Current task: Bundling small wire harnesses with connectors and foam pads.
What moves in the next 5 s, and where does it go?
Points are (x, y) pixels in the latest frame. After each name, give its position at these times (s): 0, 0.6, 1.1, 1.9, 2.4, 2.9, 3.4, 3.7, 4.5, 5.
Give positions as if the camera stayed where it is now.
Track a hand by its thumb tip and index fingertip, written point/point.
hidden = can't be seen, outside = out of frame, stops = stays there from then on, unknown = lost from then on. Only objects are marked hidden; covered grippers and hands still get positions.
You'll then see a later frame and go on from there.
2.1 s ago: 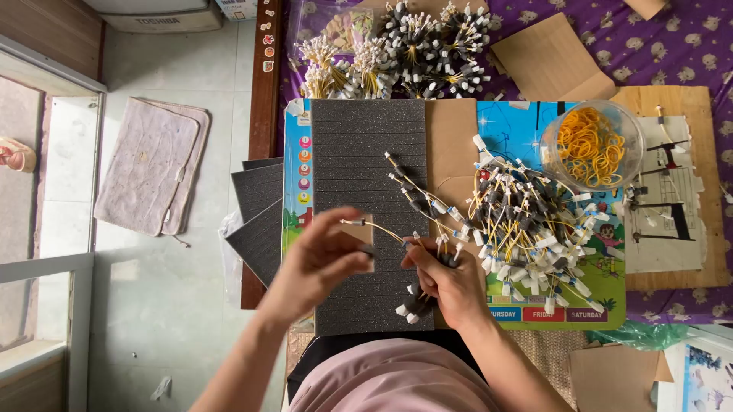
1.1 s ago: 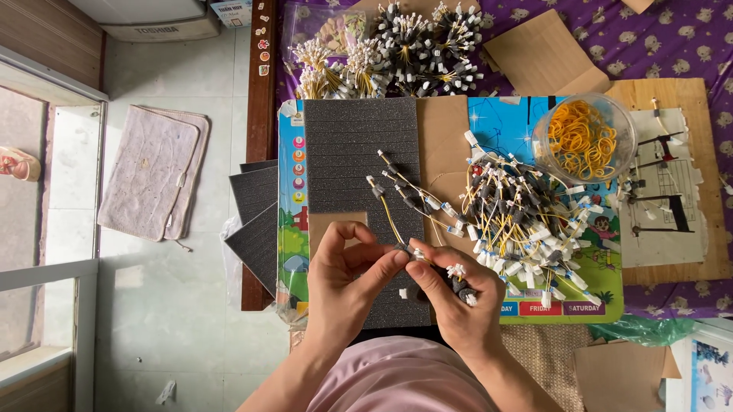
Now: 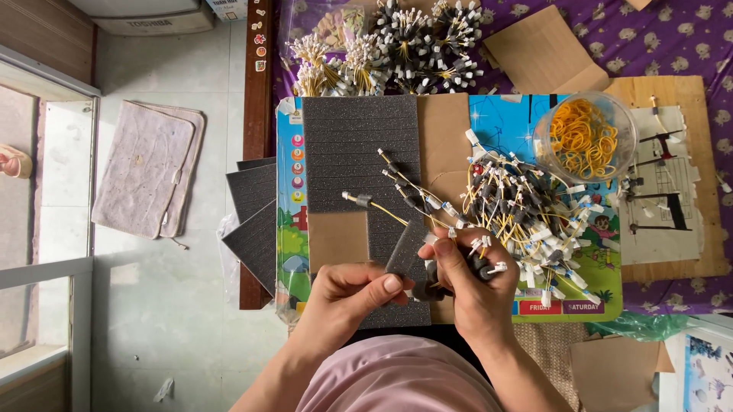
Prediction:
bunch of foam-wrapped wire harnesses: (458, 269) (460, 273) (462, 276) (444, 306) (456, 307) (457, 289) (460, 278) (455, 280) (454, 288) (445, 296)
yellow wire harness with white connectors: (392, 215) (399, 216) (404, 224) (370, 274) (381, 312) (388, 272) (395, 235) (394, 216) (370, 250) (357, 288)
dark gray foam strip: (404, 250) (410, 255) (411, 263) (403, 273) (396, 268) (406, 256) (421, 250) (420, 236) (404, 257) (399, 272)
left hand: (399, 283)/(408, 296) (404, 286)/(407, 307) (406, 286)/(404, 312) (403, 280)/(412, 257) (382, 250)/(396, 213) (402, 249)/(392, 237) (420, 289)/(417, 273) (406, 284)/(415, 248) (407, 281)/(413, 240) (404, 283)/(395, 270)
right hand: (441, 243)/(441, 244) (439, 252)/(449, 252) (435, 256)/(447, 258) (432, 279)/(424, 273) (432, 288)/(429, 286) (424, 262)/(432, 268) (446, 238)/(462, 249) (443, 245)/(453, 253) (426, 261)/(426, 259) (423, 256)/(410, 265)

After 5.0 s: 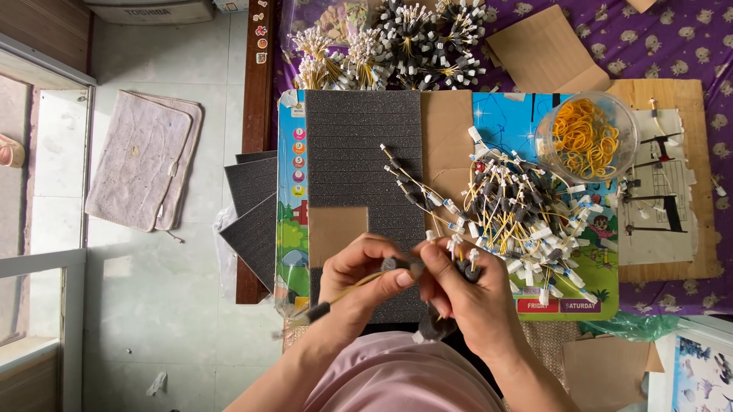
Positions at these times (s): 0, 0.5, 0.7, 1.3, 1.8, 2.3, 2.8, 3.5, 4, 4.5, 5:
bunch of foam-wrapped wire harnesses: (449, 292) (445, 288) (444, 280) (418, 293) (470, 242) (465, 271) (472, 276) (459, 290) (461, 294) (468, 279) (465, 273)
yellow wire harness with white connectors: (432, 212) (432, 212) (432, 212) (432, 212) (425, 210) (390, 217) (394, 206) (363, 250) (357, 280) (414, 250) (379, 203)
dark gray foam strip: hidden (338, 273) (342, 272) (271, 241) (352, 256) (420, 240) (420, 243) (406, 258) (398, 257) (426, 251) (422, 228)
left hand: (409, 278)/(399, 265) (429, 303)/(396, 321) (376, 279)/(365, 252) (206, 213)/(241, 225) (359, 261)/(366, 240) (410, 253)/(399, 213) (414, 252)/(385, 238) (391, 246)/(394, 238) (379, 243)/(378, 227) (421, 274)/(432, 258) (418, 269)/(426, 239)
right hand: (428, 252)/(414, 260) (432, 249)/(420, 222) (405, 260)/(405, 269) (387, 287)/(383, 282) (451, 235)/(455, 230) (438, 251)/(442, 235) (431, 264)/(454, 256) (439, 270)/(431, 269) (431, 275)/(428, 270) (447, 243)/(444, 244) (449, 248)/(446, 239)

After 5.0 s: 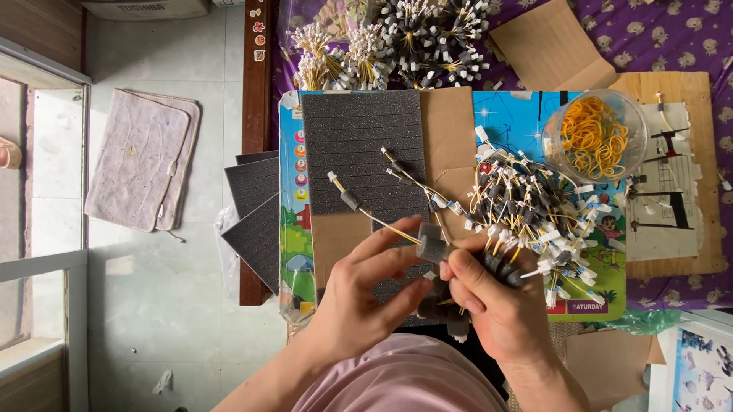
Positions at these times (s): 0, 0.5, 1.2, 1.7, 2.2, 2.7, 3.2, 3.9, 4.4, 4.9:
bunch of foam-wrapped wire harnesses: (475, 286) (480, 288) (455, 293) (426, 299) (441, 265) (479, 240) (459, 276) (495, 288) (466, 288) (471, 288)
yellow wire harness with white connectors: (392, 229) (379, 260) hidden hidden hidden hidden hidden hidden hidden hidden
yellow wire harness with white connectors: (417, 181) (417, 181) (417, 181) (417, 181) (417, 181) (427, 186) (435, 245) (427, 249) (406, 225) (402, 217)
yellow wire harness with white connectors: (424, 190) (424, 190) (424, 190) (424, 190) (424, 190) (441, 228) (382, 263) (360, 235) stops
dark gray foam strip: (432, 244) (423, 263) hidden hidden hidden hidden hidden hidden hidden hidden
dark gray foam strip: hidden hidden (335, 296) (346, 294) (268, 243) (353, 256) (371, 218) (358, 226) (427, 258) (425, 258)
left hand: (428, 284)/(436, 253) (428, 291)/(435, 241) (440, 313)/(414, 327) (370, 296)/(374, 286) (249, 237)/(252, 219) (354, 266)/(358, 219) (392, 235)/(373, 181) (372, 236)/(361, 215) (418, 267)/(421, 221) (424, 273)/(419, 272)
right hand: (458, 260)/(455, 251) (445, 266)/(442, 269) (456, 244)/(421, 231) (411, 295)/(391, 269) (426, 256)/(424, 261) (437, 203)/(454, 228) (414, 261)/(417, 264) (468, 260)/(459, 259) (448, 256)/(458, 250) (445, 270)/(457, 257)

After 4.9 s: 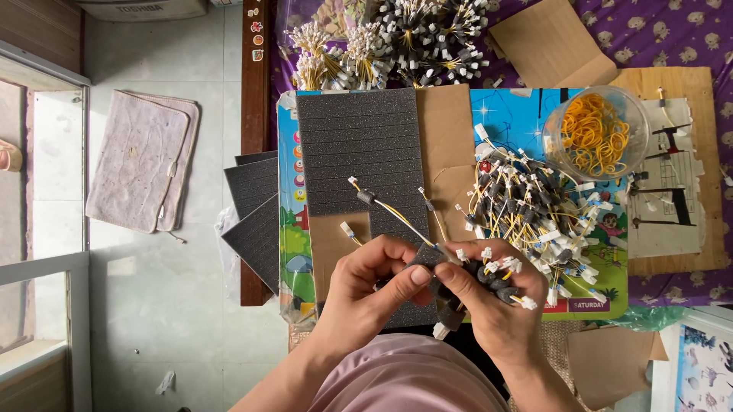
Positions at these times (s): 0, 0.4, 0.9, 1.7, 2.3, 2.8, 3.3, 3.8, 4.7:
bunch of foam-wrapped wire harnesses: (472, 288) (478, 298) (471, 312) (481, 291) (477, 298) (472, 299) (454, 285) (457, 289) (421, 291)
yellow wire harness with white connectors: (401, 219) (399, 221) (370, 286) (404, 232) (379, 257) (378, 276) hidden hidden hidden
yellow wire harness with white connectors: (361, 243) (361, 243) (361, 243) (361, 243) (361, 243) (361, 243) (361, 243) (381, 241) (406, 231)
dark gray foam strip: (425, 260) (423, 258) (413, 267) (443, 258) (426, 259) (424, 266) hidden hidden hidden
left hand: (424, 275)/(419, 273) (426, 266)/(412, 267) (397, 255)/(412, 236) (435, 299)/(447, 286) (425, 291)/(437, 230) (426, 282)/(426, 258) (432, 300)/(417, 327) (384, 239)/(382, 245) (373, 326)/(378, 300)
right hand: (445, 270)/(458, 257) (439, 280)/(447, 263) (453, 285)/(448, 278) (467, 245)/(473, 251) (448, 268)/(447, 262) (446, 255)/(438, 270) (457, 235)/(428, 228) (433, 251)/(427, 249) (401, 270)/(404, 266)

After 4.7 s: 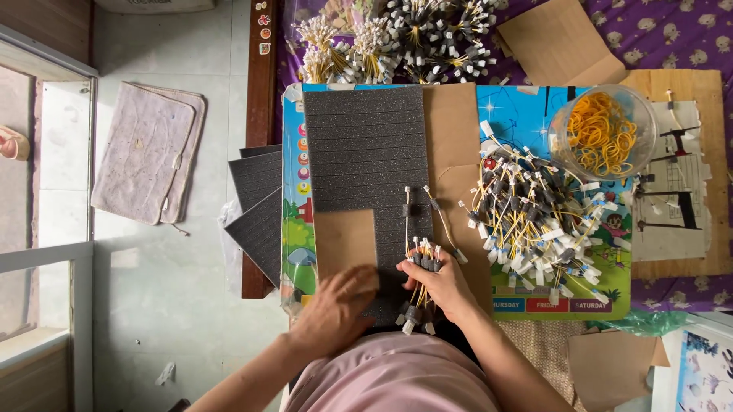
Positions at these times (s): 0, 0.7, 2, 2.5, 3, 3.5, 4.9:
bunch of foam-wrapped wire harnesses: (421, 286) (430, 289) (456, 309) (462, 303) (467, 290) (470, 295) (429, 291)
yellow wire harness with white connectors: (408, 227) (395, 236) (367, 268) (380, 248) (394, 228) (379, 258) hidden
dark gray foam strip: (353, 298) (379, 278) (415, 265) (423, 257) (437, 239) (429, 253) hidden
left hand: (372, 320)/(378, 294) (380, 293)/(385, 253) (400, 264)/(407, 247) (411, 250)/(425, 236) (417, 263)/(431, 253) (423, 280)/(429, 224) (406, 217)/(392, 209)
right hand: (402, 264)/(405, 261) (417, 254)/(410, 242) (443, 268)/(432, 265) (435, 264)/(439, 263) (458, 239)/(458, 242) (449, 259)/(442, 260) (409, 291)/(412, 289)

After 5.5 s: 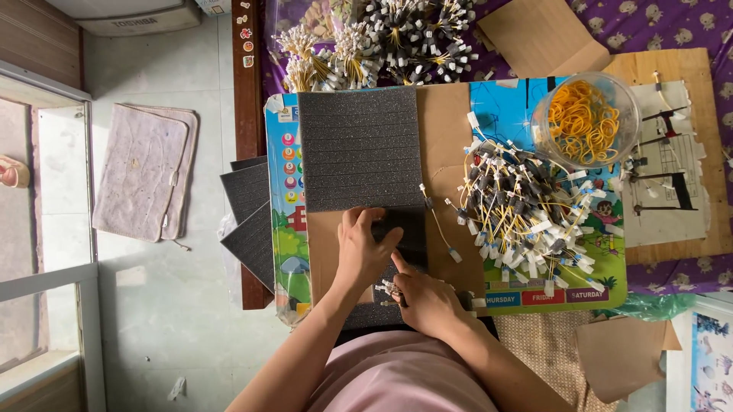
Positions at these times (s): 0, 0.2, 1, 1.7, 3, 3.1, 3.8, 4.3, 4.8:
bunch of foam-wrapped wire harnesses: (424, 298) (422, 297) (480, 267) (456, 289) (457, 296) (459, 297) (468, 307) (474, 288) (470, 277)
yellow wire harness with white connectors: (438, 222) (438, 222) (433, 211) (379, 188) (367, 187) (366, 195) (346, 289) (383, 239) (356, 181)
dark gray foam strip: (397, 214) (402, 218) (339, 233) (398, 255) (406, 244) (403, 248) (404, 253) (411, 245) (412, 221)
left hand: (401, 235)/(380, 214) (411, 221)/(404, 217) (351, 225)/(318, 162) (408, 263)/(409, 268) (416, 257)/(409, 259) (413, 260)/(399, 200) (387, 261)/(415, 204) (412, 266)/(419, 253) (408, 265)/(421, 237)
right hand: (406, 298)/(405, 300) (402, 298)/(404, 300) (450, 253)/(463, 249) (433, 249)/(434, 264) (428, 272)/(432, 263) (430, 271)/(430, 262) (446, 290)/(447, 265) (447, 256)/(452, 255) (458, 245)/(461, 242)

